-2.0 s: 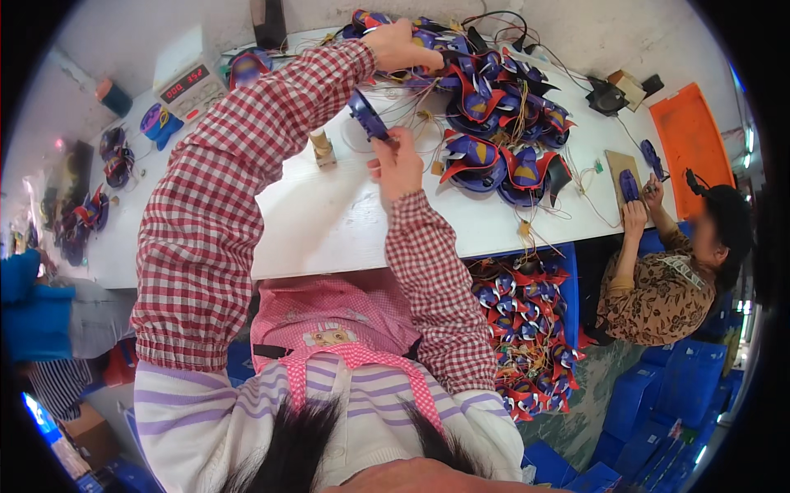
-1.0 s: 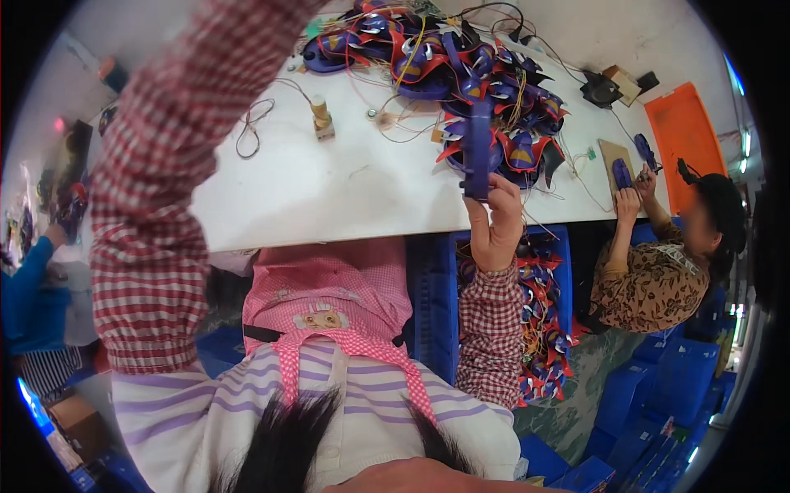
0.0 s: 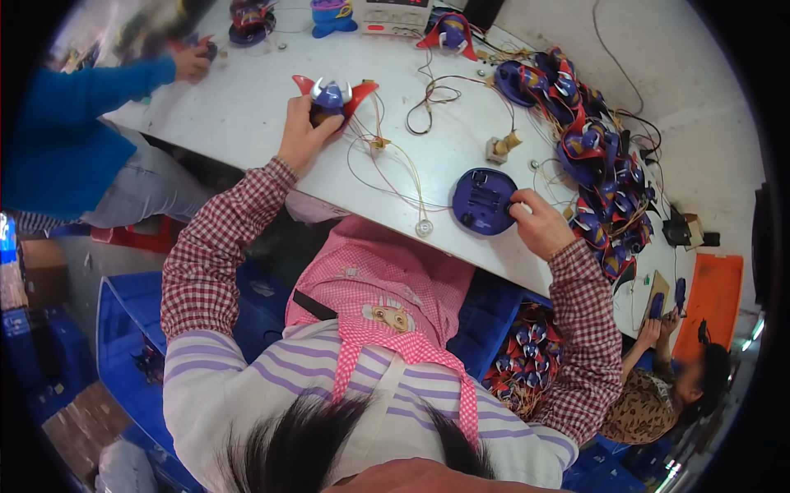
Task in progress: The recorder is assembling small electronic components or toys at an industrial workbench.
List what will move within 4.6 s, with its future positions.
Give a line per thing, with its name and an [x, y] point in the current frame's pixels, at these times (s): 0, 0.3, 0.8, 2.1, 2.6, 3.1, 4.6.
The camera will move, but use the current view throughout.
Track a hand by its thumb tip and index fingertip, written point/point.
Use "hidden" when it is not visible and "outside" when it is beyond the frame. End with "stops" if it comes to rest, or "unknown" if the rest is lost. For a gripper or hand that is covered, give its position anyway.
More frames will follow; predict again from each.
purple horned toy head with red collar: [330, 101] [317, 116] stops
round purple toy base: [485, 201] [473, 181] stops
wired test probe with tan handle: [502, 147] [502, 147] [526, 137] [474, 180] stops
small tan circuit board with wires: hidden [371, 83] [371, 83] [371, 83] [371, 83] [371, 83] [407, 192]
left hand: [336, 119]/[316, 96] [331, 133]/[300, 105] [468, 156]/[464, 140] [447, 166]/[447, 150] [410, 171]/[414, 145] [375, 214]/[382, 195] [399, 196]/[421, 171]
right hand: [516, 214]/[511, 208] [504, 181]/[500, 175] [512, 131]/[522, 129] [469, 182]/[479, 174] [469, 179]/[487, 169] [420, 236]/[431, 223] [425, 205]/[434, 188]

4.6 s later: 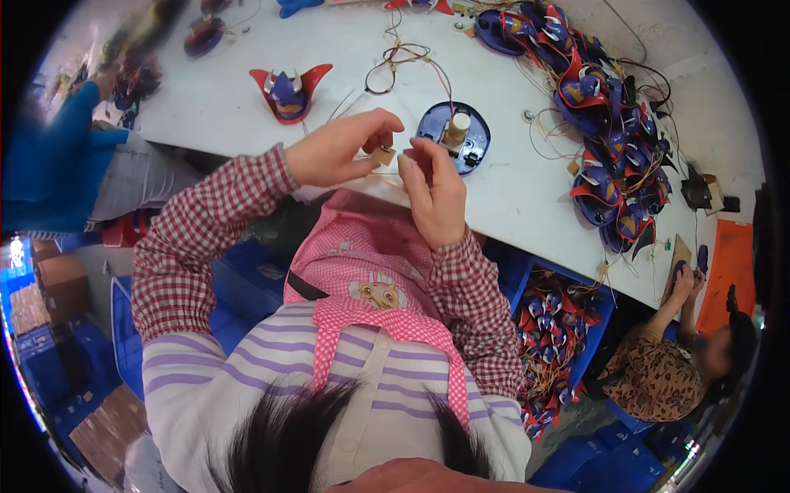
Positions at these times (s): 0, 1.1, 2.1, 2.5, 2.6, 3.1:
small tan circuit board with wires: [384, 155] [361, 205] [370, 180] [368, 198] stops
left hand: [375, 160]/[396, 131] [341, 203]/[342, 196] [323, 148]/[325, 139] stops
right hand: [403, 166]/[412, 147] [369, 212]/[367, 196] [381, 178]/[374, 168] [378, 197]/[375, 188] stops

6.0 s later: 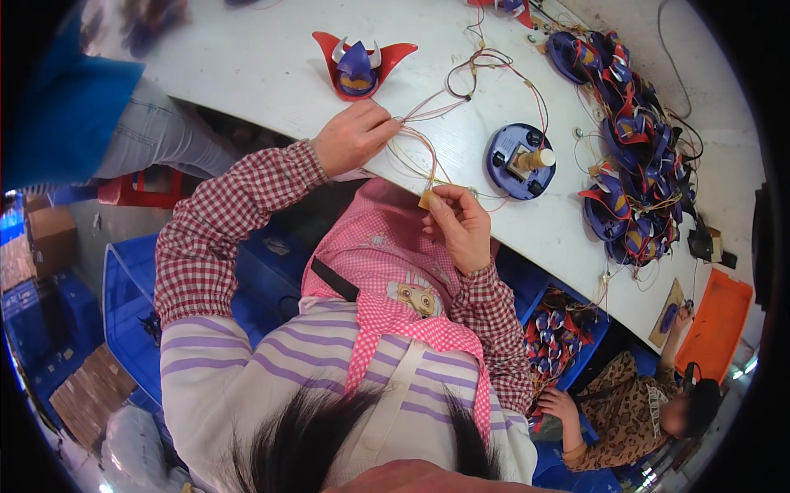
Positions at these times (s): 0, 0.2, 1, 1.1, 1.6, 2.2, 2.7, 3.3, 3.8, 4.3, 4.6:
small tan circuit board with wires: hidden [426, 200] [409, 206] [409, 206] [459, 189] [448, 200] [436, 209] [430, 210] [426, 218] [429, 203] hidden
left hand: [389, 130]/[396, 124] [387, 129]/[395, 121] [403, 213]/[408, 200] [407, 207]/[414, 202] [418, 217]/[424, 207] [441, 205]/[443, 197] [432, 197]/[431, 190] [425, 202]/[423, 195] [424, 217]/[422, 209] [432, 228]/[437, 208] [439, 223]/[445, 198]

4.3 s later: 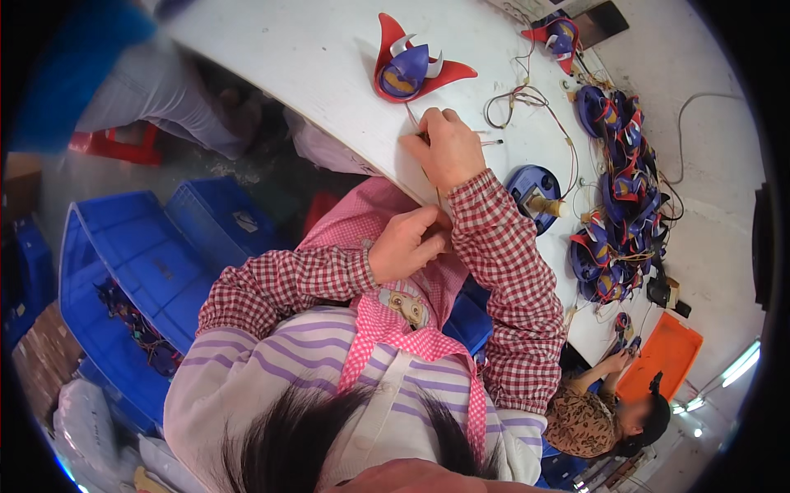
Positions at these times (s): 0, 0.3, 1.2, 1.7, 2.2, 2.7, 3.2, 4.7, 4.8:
wired test probe with tan handle: [544, 206] [544, 206] [544, 206] [544, 206] [542, 203] [546, 196] [548, 201] [562, 214] [584, 200]
small tan circuit board with wires: [443, 222] hidden hidden [451, 225] [477, 230] stops
left hand: [440, 246]/[447, 227] [447, 242]/[457, 220] [453, 238]/[459, 226] [447, 222]/[451, 210] [468, 216]/[476, 199] unknown
right hand: [412, 140]/[427, 126] [432, 130]/[434, 118] [429, 132]/[439, 124] [551, 221]/[571, 208] [530, 199]/[548, 188] [527, 191]/[541, 185] [534, 196]/[543, 190] [558, 204]/[570, 201] [575, 193]/[584, 193]

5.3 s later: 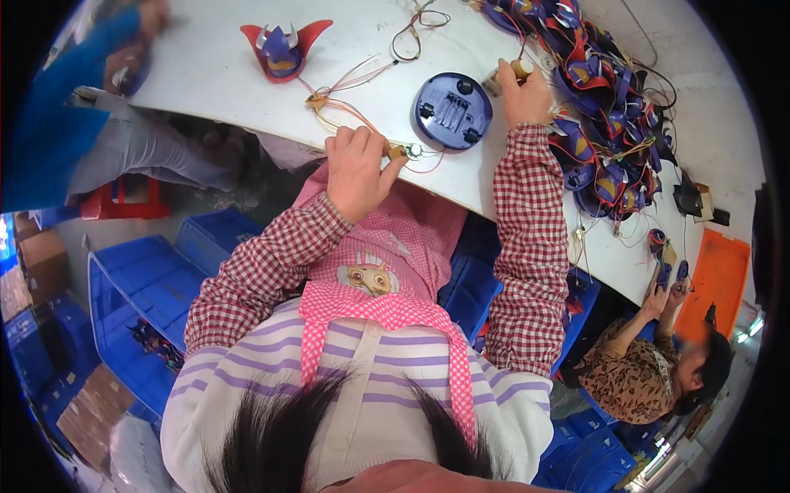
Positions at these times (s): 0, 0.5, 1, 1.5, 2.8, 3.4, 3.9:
purple horned toy head with red collar: [281, 52] [281, 52] [281, 52] [281, 52] [358, 45] outside outside
round purple toy base: [452, 112] [452, 112] [452, 112] [452, 112] [372, 82] [174, 7] outside
small tan circuit board with wires: [395, 152] [387, 165] [373, 169] hidden hidden [197, 8] outside
left hand: [399, 154]/[386, 146] [379, 160]/[379, 159] [372, 166]/[371, 165] [299, 81]/[260, 52] [373, 89]/[363, 44] [185, 0]/[168, 2] outside
right hand: [504, 65]/[516, 70] [404, 174]/[403, 159] [389, 177]/[386, 165] [328, 108]/[334, 92] [395, 68]/[417, 36] [460, 190]/[467, 172] [500, 34]/[500, 29]

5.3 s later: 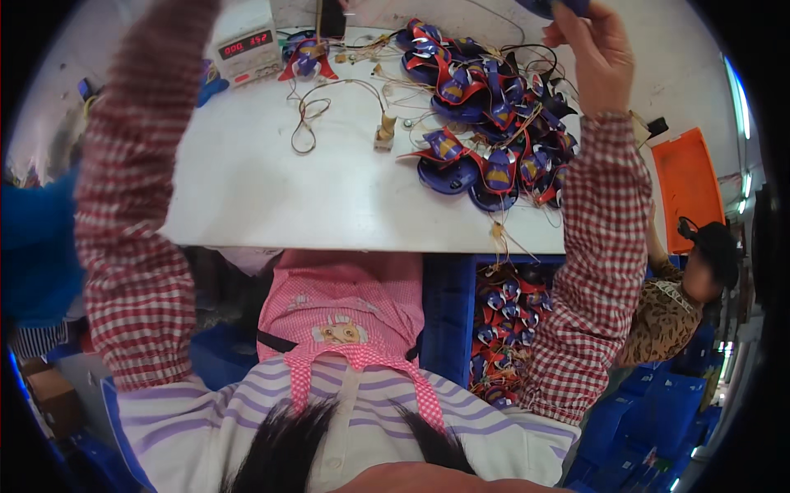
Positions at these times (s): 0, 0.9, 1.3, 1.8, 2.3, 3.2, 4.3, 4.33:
wired test probe with tan handle: [386, 131] [386, 131] [386, 131] [386, 131] [357, 157] [331, 192] stops
purple horned toy head with red collar: hidden [253, 134] [249, 137] [239, 143] stops
round purple toy base: [552, 6] [353, 174] [367, 180] [342, 193] [345, 190] [328, 191] [340, 195] [340, 194]
left hand: outside [263, 149]/[245, 131] [253, 152]/[243, 143] [308, 218]/[299, 197] [324, 178]/[315, 179] [306, 188]/[305, 176] [317, 190]/[311, 183] [317, 190]/[311, 185]
right hand: [555, 8]/outside [380, 187]/[378, 184] [336, 202]/[342, 186] [402, 132]/[421, 112] [362, 152]/[366, 144] [327, 196]/[326, 180] [342, 200]/[341, 180] [342, 199]/[341, 180]

